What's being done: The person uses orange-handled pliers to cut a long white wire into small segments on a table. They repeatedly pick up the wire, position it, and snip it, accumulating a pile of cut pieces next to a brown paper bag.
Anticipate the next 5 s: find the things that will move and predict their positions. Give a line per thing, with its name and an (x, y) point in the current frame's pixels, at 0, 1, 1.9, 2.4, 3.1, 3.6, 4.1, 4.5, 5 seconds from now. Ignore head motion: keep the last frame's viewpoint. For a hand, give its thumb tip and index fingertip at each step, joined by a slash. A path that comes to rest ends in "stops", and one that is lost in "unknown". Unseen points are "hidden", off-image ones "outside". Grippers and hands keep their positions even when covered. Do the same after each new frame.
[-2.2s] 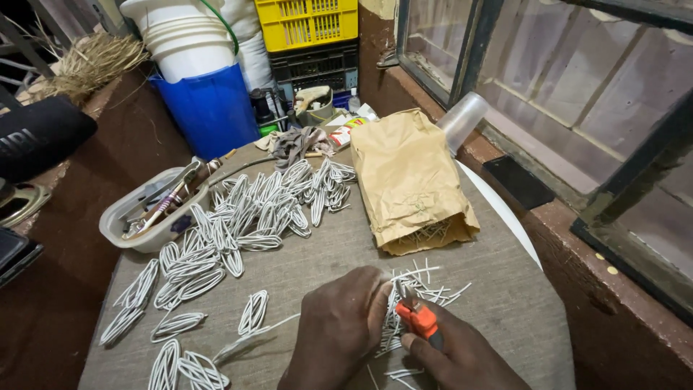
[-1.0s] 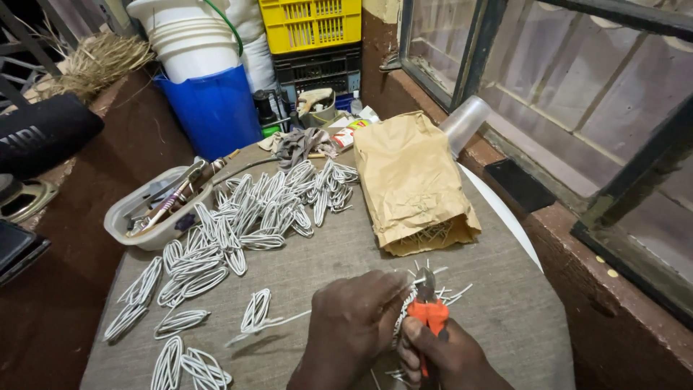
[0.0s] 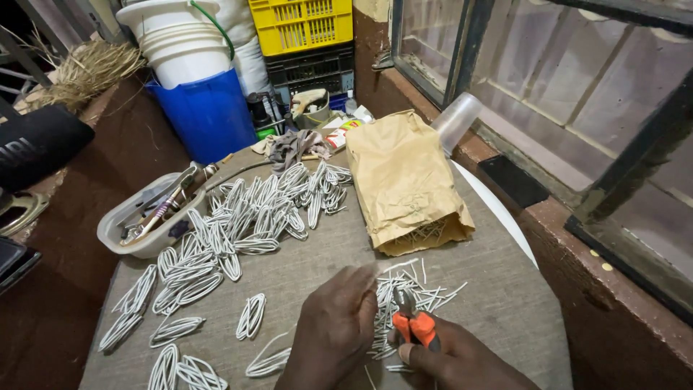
orange-handled pliers: (414, 324) (423, 308) (404, 325) (410, 311) (408, 312) (408, 308) (423, 306) (422, 307) (421, 317)
long white wire: (275, 352) (274, 328) (374, 270) (279, 337) (270, 332) (269, 328) (273, 316) (384, 287) (385, 273)
left hand: (372, 293)/(378, 270) (391, 297)/(390, 289) (371, 283)/(377, 283) (369, 284)/(365, 283) (374, 289)/(372, 297) (375, 292)/(369, 299) (375, 294)/(370, 288) (384, 292)/(396, 289) (371, 291)/(378, 284)
right hand: (398, 348)/(397, 349) (395, 316)/(392, 310) (404, 358)/(387, 331) (400, 331)/(410, 348) (399, 337)/(391, 310) (399, 328)/(391, 303) (409, 332)/(402, 305) (403, 325)/(400, 336) (412, 339)/(407, 318)

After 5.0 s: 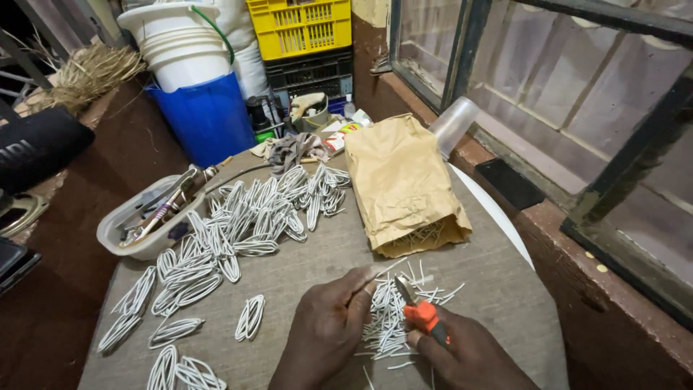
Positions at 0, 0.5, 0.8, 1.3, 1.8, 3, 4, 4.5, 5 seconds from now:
orange-handled pliers: (420, 315) (409, 305) (407, 306) (420, 307) (416, 318) (409, 310) (403, 323) (405, 313) (415, 320)
long white wire: (384, 271) (383, 283) (383, 285) (389, 286) (375, 266) (382, 285) hidden hidden hidden
coiled white wire: hidden hidden hidden hidden hidden hidden hidden (381, 299) (399, 305)
left hand: (371, 289)/(378, 282) (383, 292)/(374, 307) (383, 292)/(371, 308) (383, 297)/(371, 315) (361, 290)/(380, 270) (380, 293)/(373, 301) (368, 274)/(376, 276) (368, 283)/(366, 248) (403, 314)/(394, 312)
right hand: (411, 336)/(406, 316) (398, 323)/(394, 291) (396, 323)/(400, 312) (398, 317)/(410, 341) (402, 338)/(399, 318) (389, 322)/(392, 307) (378, 350)/(372, 334) (388, 334)/(382, 350) (391, 339)/(408, 353)

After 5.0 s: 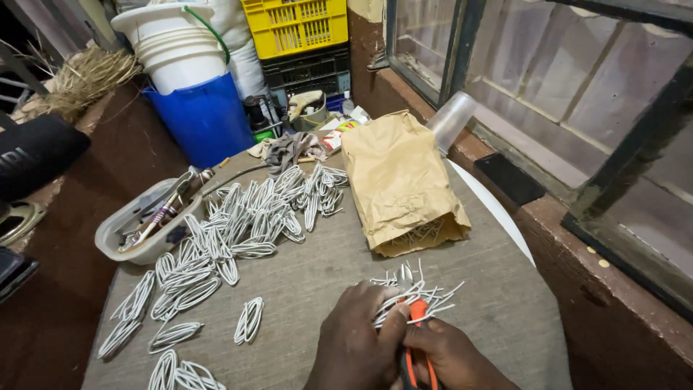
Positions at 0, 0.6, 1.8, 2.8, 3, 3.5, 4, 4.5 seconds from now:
orange-handled pliers: (416, 316) (408, 315) (406, 319) (416, 353) (416, 354) (428, 344) (423, 378) (423, 378)
coiled white wire: (398, 302) (357, 269) (380, 274) (352, 263) (353, 265) (359, 268) (387, 285) (400, 317)
left hand: (402, 311)/(394, 308) (364, 279)/(362, 292) (380, 290)/(371, 286) (361, 271)/(360, 286) (363, 272)/(362, 289) (370, 280)/(367, 292) (400, 302)/(395, 301) (410, 318)/(402, 309)
right hand: (392, 336)/(409, 350) (399, 335)/(397, 341) (391, 321)/(399, 331) (418, 369)/(414, 372) (418, 371)/(424, 357) (419, 357)/(429, 368) (400, 329)/(404, 299) (410, 325)/(414, 333)

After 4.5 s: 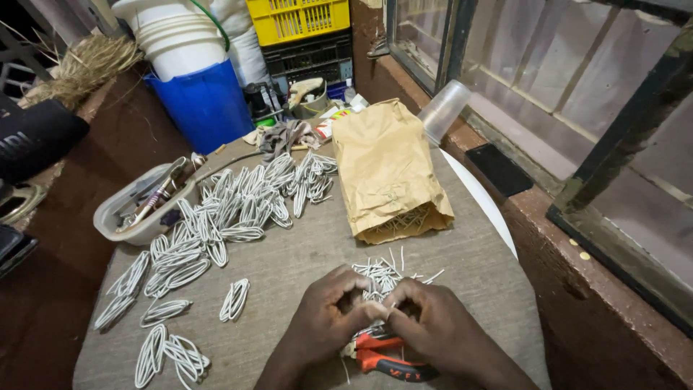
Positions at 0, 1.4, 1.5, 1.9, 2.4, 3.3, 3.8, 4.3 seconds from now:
coiled white wire: (374, 303) (368, 332) (371, 332) (377, 326) (362, 348) (297, 354) (375, 342) (368, 326)
left hand: (380, 305)/(376, 296) (376, 348)/(356, 349) (379, 345)/(366, 344) (374, 335)/(357, 335) (345, 331)/(374, 329) (251, 305)/(268, 331) (358, 375)/(336, 357) (343, 343)/(319, 354)
right hand: (384, 312)/(388, 319) (368, 296)/(372, 306) (366, 298)/(369, 306) (392, 285)/(386, 296) (400, 291)/(395, 302) (393, 316)/(385, 325) (405, 262)/(401, 271) (428, 259)/(420, 259)

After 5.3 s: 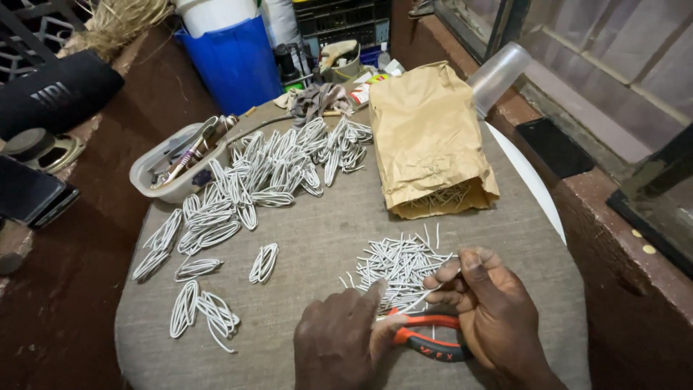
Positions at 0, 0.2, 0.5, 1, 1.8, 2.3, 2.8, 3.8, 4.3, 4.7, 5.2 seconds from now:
coiled white wire: (412, 302) (411, 297) (414, 295) (397, 309) (360, 322) (418, 311) (420, 297) (426, 294) (377, 320) (367, 325) (419, 268)
left hand: (404, 323)/(381, 282) (401, 312)/(380, 296) (399, 307)/(376, 308) (405, 318)/(393, 311) (321, 270)/(339, 292) (382, 338)/(389, 308) (404, 345)/(372, 340) (394, 330)/(366, 355) (256, 287)/(279, 306) (260, 285)/(255, 277) (366, 241)/(357, 228)
right hand: (470, 256)/(459, 259) (470, 257)/(460, 258) (478, 266)/(470, 275) (481, 261)/(471, 268) (433, 258)/(418, 256) (483, 236)/(466, 230) (491, 225)/(470, 221) (475, 234)/(453, 219) (448, 278)/(437, 270) (442, 275)/(433, 268) (444, 247)/(433, 247)

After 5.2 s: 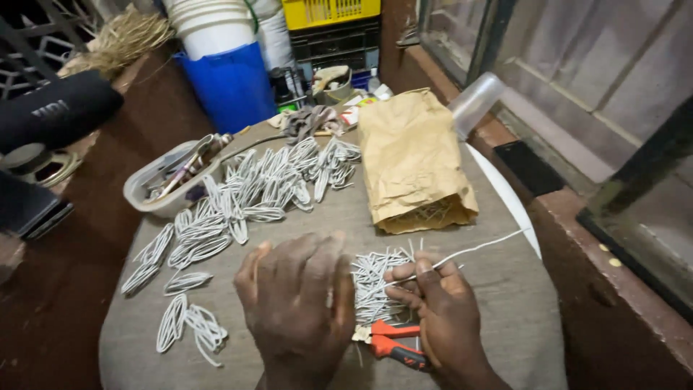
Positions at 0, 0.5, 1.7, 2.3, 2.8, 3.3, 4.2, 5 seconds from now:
orange-handled pliers: (388, 340) (388, 340) (388, 340) (409, 328) (408, 311) (405, 312) (408, 297) (403, 293)
coiled white wire: (401, 281) (405, 285) (388, 273) (265, 346) (257, 354) (245, 374) (260, 345) (264, 342)
left hand: (346, 253)/(337, 240) (365, 314)/(354, 332) (378, 283)/(386, 273) (361, 275)/(362, 276) (374, 273)/(382, 284) (373, 273)/(357, 296) (362, 284)/(359, 288) (367, 286)/(370, 288)
right hand: (423, 261)/(414, 261) (453, 246)/(422, 247) (415, 267)/(406, 265) (424, 348)/(441, 347) (418, 325)/(414, 334) (399, 358)/(416, 324) (413, 320)/(403, 304) (401, 315)/(403, 304)

